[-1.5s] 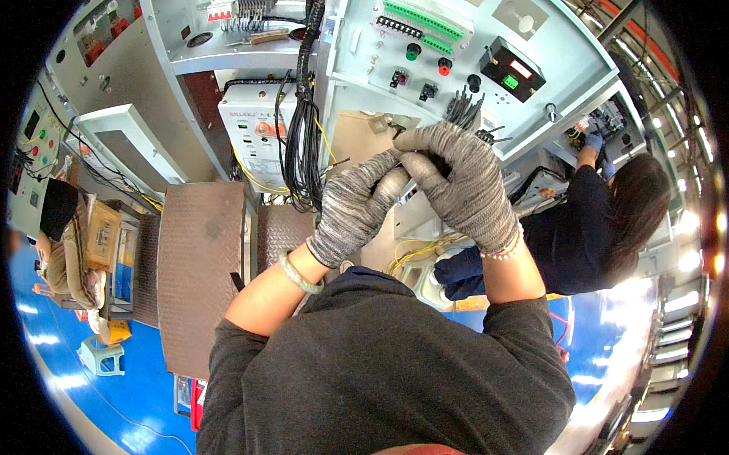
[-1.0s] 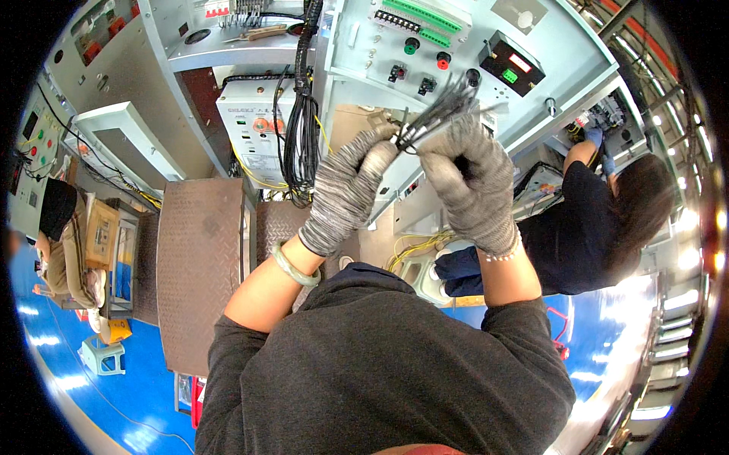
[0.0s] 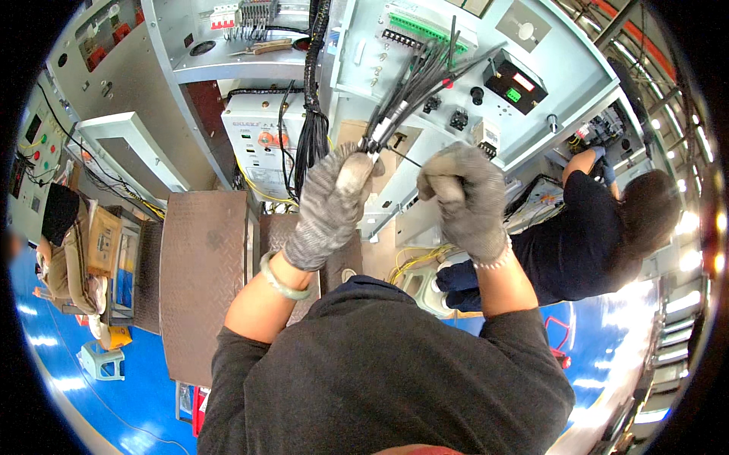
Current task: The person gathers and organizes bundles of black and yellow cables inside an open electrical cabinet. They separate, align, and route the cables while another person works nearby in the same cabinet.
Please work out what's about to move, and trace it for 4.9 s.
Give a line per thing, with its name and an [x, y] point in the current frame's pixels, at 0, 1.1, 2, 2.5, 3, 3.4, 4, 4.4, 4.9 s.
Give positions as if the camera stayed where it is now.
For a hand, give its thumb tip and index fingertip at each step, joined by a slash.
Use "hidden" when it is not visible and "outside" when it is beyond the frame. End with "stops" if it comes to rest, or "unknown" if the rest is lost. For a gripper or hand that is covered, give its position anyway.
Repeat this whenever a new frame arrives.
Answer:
thick black cable harness: [312, 131] [312, 131] [320, 136] [309, 121] [305, 118] [311, 112] [305, 118] [302, 119] [297, 120]
black cable bundle with white labels: [382, 131] [357, 219] [379, 148] [350, 141] [337, 154] [337, 156] [328, 159] [327, 153] [309, 199]
left hand: [364, 155]/[378, 173] [445, 285]/[438, 277] [323, 130]/[308, 121] [318, 123]/[310, 115] [307, 122]/[303, 117] [317, 120]/[313, 115] [312, 121]/[309, 115] [304, 119]/[304, 110] [299, 115]/[301, 107]
right hand: [433, 170]/[430, 173] [321, 171]/[322, 183] [369, 149]/[373, 161] [337, 139]/[334, 139] [335, 124]/[334, 119] [379, 164]/[373, 161] [494, 318]/[502, 326] [426, 256]/[431, 253] [342, 224]/[330, 211]

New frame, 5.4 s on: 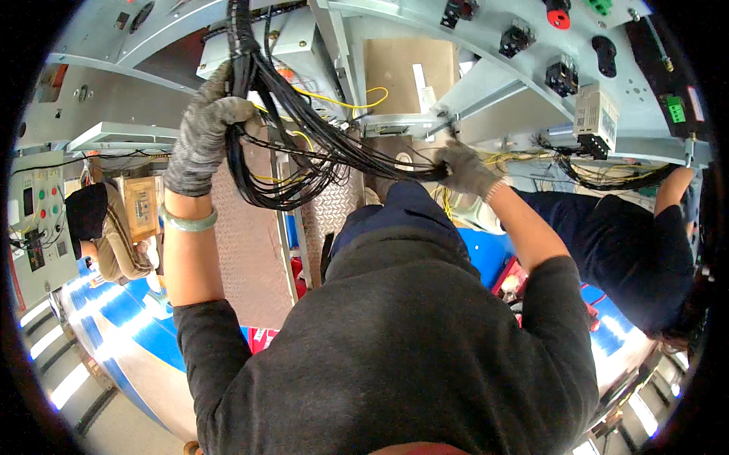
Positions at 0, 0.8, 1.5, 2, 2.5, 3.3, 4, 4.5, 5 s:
thick black cable harness: [237, 119] [250, 106] [255, 98] [261, 95] [261, 91] [197, 105] [202, 98] [205, 97] [198, 90]
black cable bundle with white labels: [364, 157] [361, 143] [362, 125] [341, 107] [314, 89] [323, 13] [306, 42] [316, 42] [318, 17]
left hand: [248, 101]/[255, 70] [268, 96]/[274, 57] [282, 84]/[274, 69] [281, 73]/[275, 65] [283, 70]/[274, 58] [219, 85]/[223, 76] [225, 78]/[230, 72] [227, 75]/[231, 65] [216, 77]/[220, 69]
right hand: [437, 177]/[436, 163] [384, 170]/[377, 158] [370, 143]/[366, 116] [322, 111]/[325, 69] [301, 88]/[295, 46] [266, 26]/[230, 33] [249, 85]/[264, 45] [255, 56]/[248, 44] [241, 55]/[232, 41]

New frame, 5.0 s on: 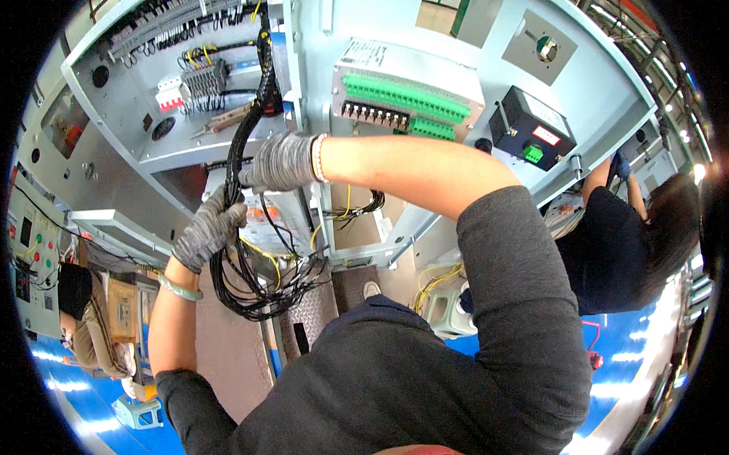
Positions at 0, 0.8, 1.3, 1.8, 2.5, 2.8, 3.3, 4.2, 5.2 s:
thick black cable harness: [228, 210] [233, 218] [243, 225] [246, 227] [258, 229] [262, 233] [276, 233] [297, 227] [330, 210]
black cable bundle with white labels: [308, 171] [311, 180] [329, 187] [326, 192] [346, 191] stops
long yellow wire: hidden hidden hidden hidden hidden hidden hidden [286, 261] [275, 242]
left hand: [242, 204]/[242, 199] [251, 204]/[250, 199] [264, 206]/[267, 200] [260, 214]/[262, 209] [269, 215]/[276, 207] [270, 217]/[278, 211] [263, 217]/[260, 205] [147, 324]/[139, 315] [277, 236]/[283, 232]
right hand: [258, 192]/[251, 180] [264, 197]/[259, 180] [292, 197]/[279, 179] [292, 199]/[286, 180] [303, 337]/[298, 321] [319, 288]/[307, 280] [277, 208]/[271, 212] [295, 210]/[285, 205] [318, 208]/[316, 207]

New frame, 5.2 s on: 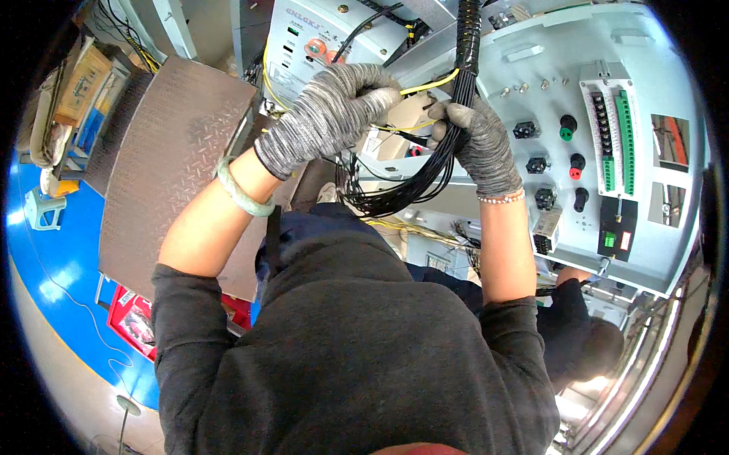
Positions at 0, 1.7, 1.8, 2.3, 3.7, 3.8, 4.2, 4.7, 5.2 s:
thick black cable harness: [458, 119] [442, 114] [444, 111] [443, 124] [470, 123] [471, 122] [468, 117] [461, 127] [460, 126]
long yellow wire: [382, 98] [396, 99] [398, 99] [391, 122] [413, 160] [410, 146] [392, 141] [399, 149] [406, 153]
left hand: [392, 95]/[391, 95] [402, 96]/[399, 101] [404, 97]/[402, 103] [434, 103]/[429, 95] [446, 101]/[438, 74] [451, 88]/[450, 69] [448, 82]/[444, 75] [435, 94]/[435, 82] [446, 73]/[439, 81]
right hand: [454, 108]/[440, 102] [442, 91]/[429, 98] [442, 91]/[433, 101] [448, 96]/[432, 101] [468, 107]/[453, 97] [463, 107]/[450, 94] [459, 111]/[449, 99] [450, 109]/[444, 102] [451, 98]/[444, 102]

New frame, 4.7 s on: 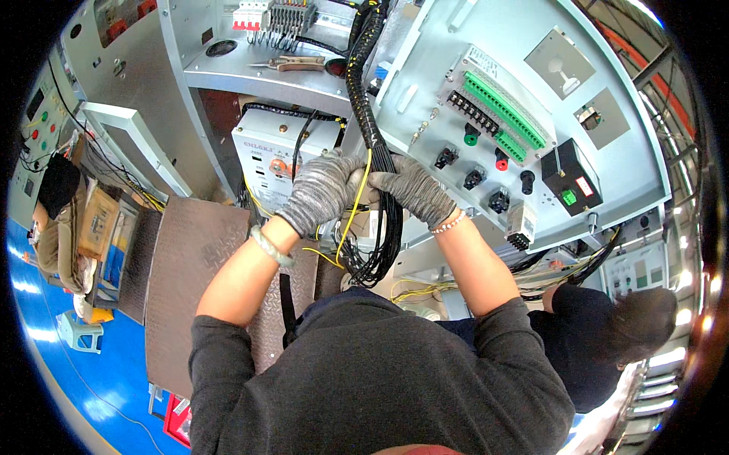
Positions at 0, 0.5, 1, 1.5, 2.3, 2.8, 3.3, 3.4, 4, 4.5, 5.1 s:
thick black cable harness: [387, 188] [384, 188] [377, 194] [384, 186] [397, 180] [382, 184] [362, 188] [360, 188] [309, 184] [314, 178] [314, 177]
long yellow wire: [349, 225] [350, 227] [426, 235] [360, 238] [376, 239] [361, 224] [387, 212] [389, 212] [416, 239] [392, 247] [406, 202]
left hand: [357, 173]/[356, 163] [355, 154]/[356, 161] [356, 156]/[363, 152] [371, 165]/[374, 159] [377, 171]/[375, 150] [368, 170]/[365, 149] [363, 165]/[351, 154] [374, 173]/[347, 158] [330, 161]/[322, 155] [333, 155]/[328, 153] [334, 156]/[325, 153]
right hand: [370, 179]/[367, 175] [362, 173]/[367, 175] [381, 155]/[364, 174] [375, 180]/[380, 166] [386, 173]/[382, 180] [379, 184]/[367, 186] [388, 158]/[394, 158] [391, 164]/[392, 174] [482, 292]/[481, 300] [414, 255]/[415, 252] [406, 207]/[403, 210]

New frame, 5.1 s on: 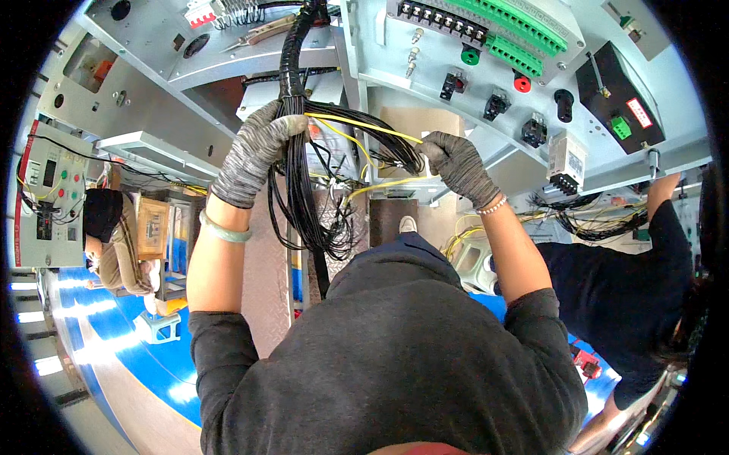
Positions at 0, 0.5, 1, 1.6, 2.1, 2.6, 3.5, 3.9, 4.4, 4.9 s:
thick black cable harness: [294, 146] [289, 149] [296, 145] [298, 142] [298, 140] [318, 139] [316, 140] [316, 145] [320, 141] [311, 144]
black cable bundle with white labels: [378, 127] [378, 127] [362, 124] [373, 102] [381, 111] [386, 113] [387, 112] [385, 110] [392, 110] [396, 106]
long yellow wire: [424, 143] [424, 174] [364, 172] [402, 167] [385, 161] [383, 177] [379, 171] [382, 173] [389, 176] [408, 179]
left hand: [305, 119]/[305, 115] [298, 118]/[302, 114] [304, 118]/[308, 116] [312, 121]/[306, 109] [317, 122]/[312, 104] [301, 120]/[314, 108] [313, 99]/[328, 106] [325, 100]/[329, 106] [331, 118]/[304, 79] [331, 116]/[323, 92]
right hand: [422, 150]/[423, 153] [431, 179]/[431, 166] [326, 135]/[330, 105] [330, 115]/[323, 98] [336, 117]/[319, 84] [346, 116]/[312, 87] [349, 116]/[330, 91] [344, 118]/[330, 98] [349, 114]/[335, 97] [355, 116]/[350, 93]

